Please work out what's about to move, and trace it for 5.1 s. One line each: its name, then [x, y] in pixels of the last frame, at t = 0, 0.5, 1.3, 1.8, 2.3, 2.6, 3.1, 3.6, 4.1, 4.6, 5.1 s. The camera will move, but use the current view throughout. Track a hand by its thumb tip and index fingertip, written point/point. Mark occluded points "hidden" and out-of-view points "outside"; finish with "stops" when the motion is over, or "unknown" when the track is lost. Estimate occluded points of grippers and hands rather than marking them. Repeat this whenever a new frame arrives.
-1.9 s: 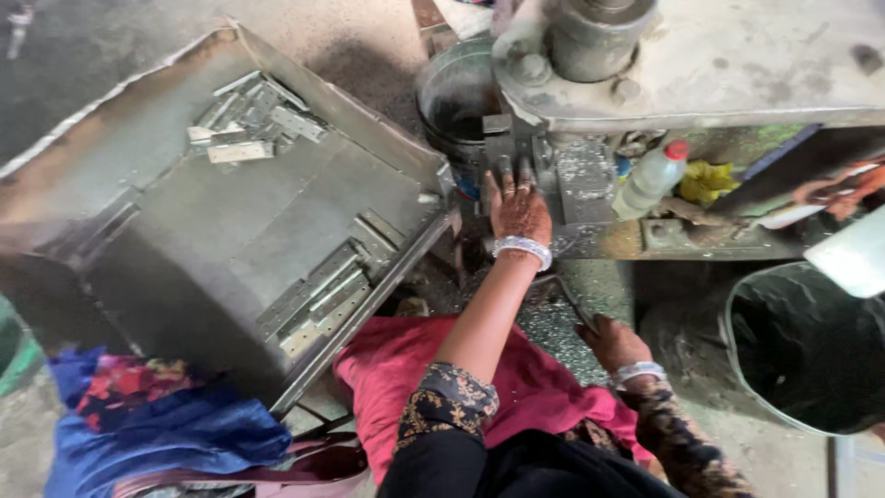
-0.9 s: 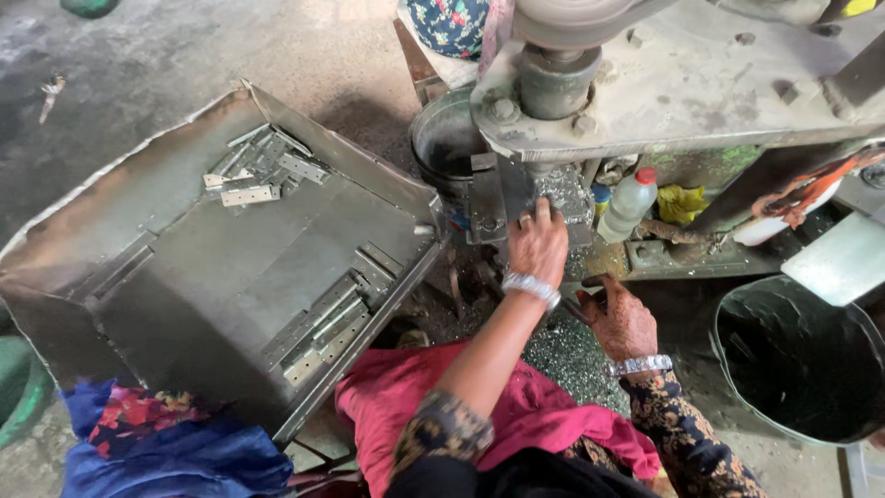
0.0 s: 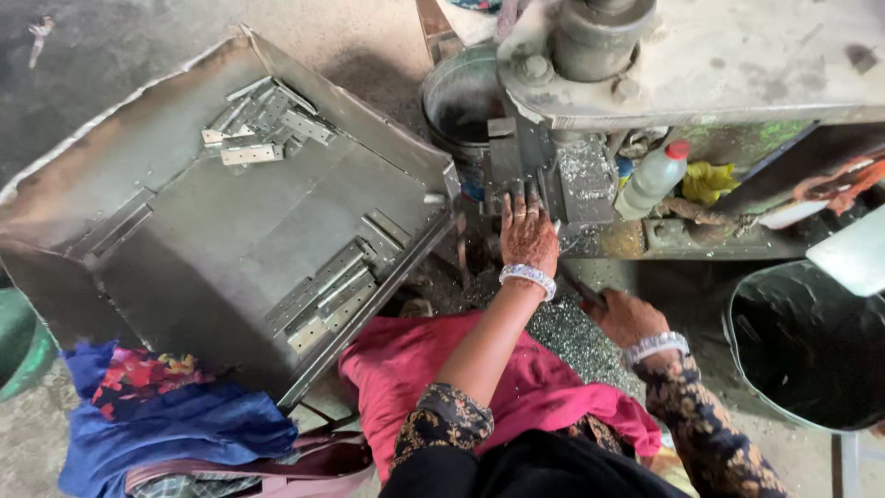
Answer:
metal press lever handle: [582, 289] [583, 287] [584, 289] [580, 301] [583, 292] [578, 288] [620, 311] stops
steel butt hinge: [534, 184] [535, 177] [532, 161] [532, 154] [373, 242] [384, 231] stops
steel butt hinge: hidden hidden hidden hidden hidden [331, 249] [491, 265] [551, 227] [531, 249] [529, 256] [533, 270]
left hand: [559, 222]/[539, 199] [557, 213]/[536, 190] [545, 197]/[535, 180] [548, 188]/[537, 165] [396, 258]/[377, 240] [355, 259]/[352, 243] [487, 274]/[482, 252] [545, 234]/[540, 225] [533, 259]/[521, 262] [534, 259]/[518, 267] [523, 266]/[516, 256]
right hand: [584, 312]/[602, 312] [585, 305]/[607, 306] [584, 312]/[604, 315] [585, 318]/[602, 317] [602, 286]/[618, 275] [596, 281]/[610, 275] [502, 299]/[508, 272] [554, 264]/[569, 231] [547, 271]/[537, 261] [537, 279]/[534, 258] [558, 261]/[544, 251]

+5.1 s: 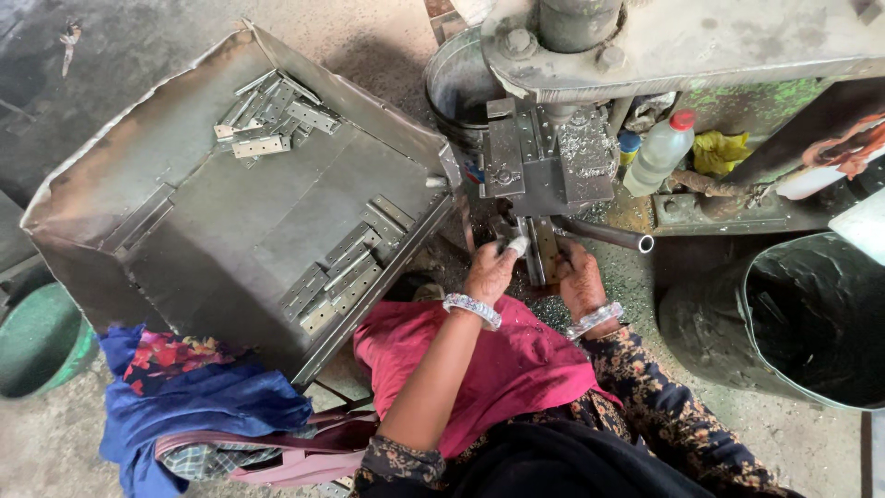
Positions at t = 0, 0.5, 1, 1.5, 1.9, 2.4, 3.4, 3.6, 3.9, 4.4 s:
metal press lever handle: [606, 234] [606, 234] [598, 240] [587, 290] [590, 284] [586, 281] [589, 259] [585, 257] [586, 256] [587, 289]
steel butt hinge: [539, 250] [531, 251] [541, 193] [539, 166] [538, 154] [533, 149] [535, 185] [555, 178] [542, 162] [532, 157]
left hand: [528, 247]/[522, 237] [513, 256]/[512, 245] [555, 219]/[546, 209] [556, 200]/[543, 191] [548, 189]/[540, 179] [540, 190]/[538, 180] [540, 217]/[539, 199] [558, 202]/[564, 183] [566, 194]/[551, 189] [556, 195]/[540, 183]
right hand: [563, 240]/[550, 231] [550, 248]/[546, 235] [597, 245]/[605, 237] [588, 305]/[607, 304] [591, 294]/[611, 295] [589, 292]/[610, 301] [595, 250]/[618, 231] [591, 247]/[610, 231] [585, 260]/[608, 245] [583, 301]/[603, 301]

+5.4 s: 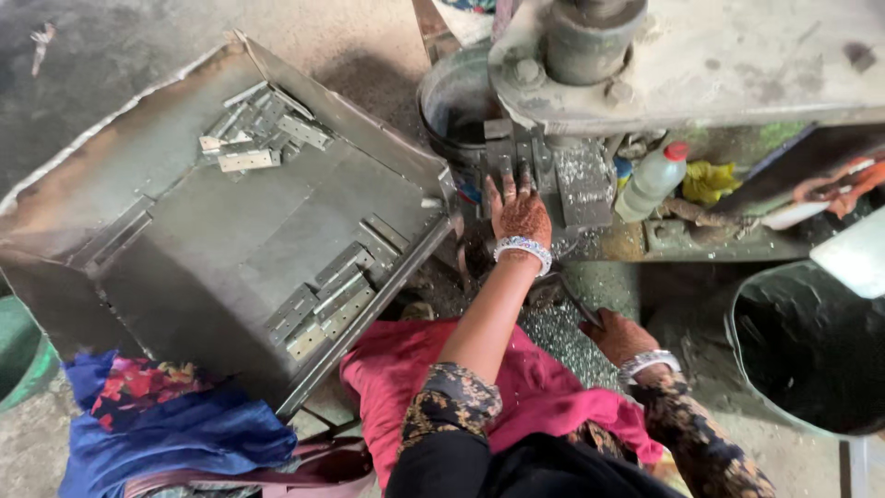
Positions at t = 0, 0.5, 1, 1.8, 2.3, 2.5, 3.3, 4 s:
metal press lever handle: [581, 307] [586, 302] [590, 278] [577, 275] [579, 275] [575, 276] [579, 307] [580, 310]
steel butt hinge: [527, 163] [498, 204] [398, 215] stops
steel butt hinge: [339, 292] [339, 292] [339, 292] [336, 264] [535, 202] [527, 187] [525, 182] [524, 160]
left hand: [537, 199]/[530, 179] [507, 224]/[504, 201] [404, 233]/[390, 229] [358, 265]/[345, 252] [560, 237]/[544, 222] [549, 224]/[532, 206] [543, 220]/[534, 207] [536, 202]/[531, 185]
right hand: [578, 318]/[599, 318] [590, 315]/[607, 301] [605, 262]/[621, 260] [591, 265]/[603, 256] [585, 272]/[607, 258] [579, 285]/[604, 267] [578, 320]/[598, 319] [573, 321]/[592, 321]

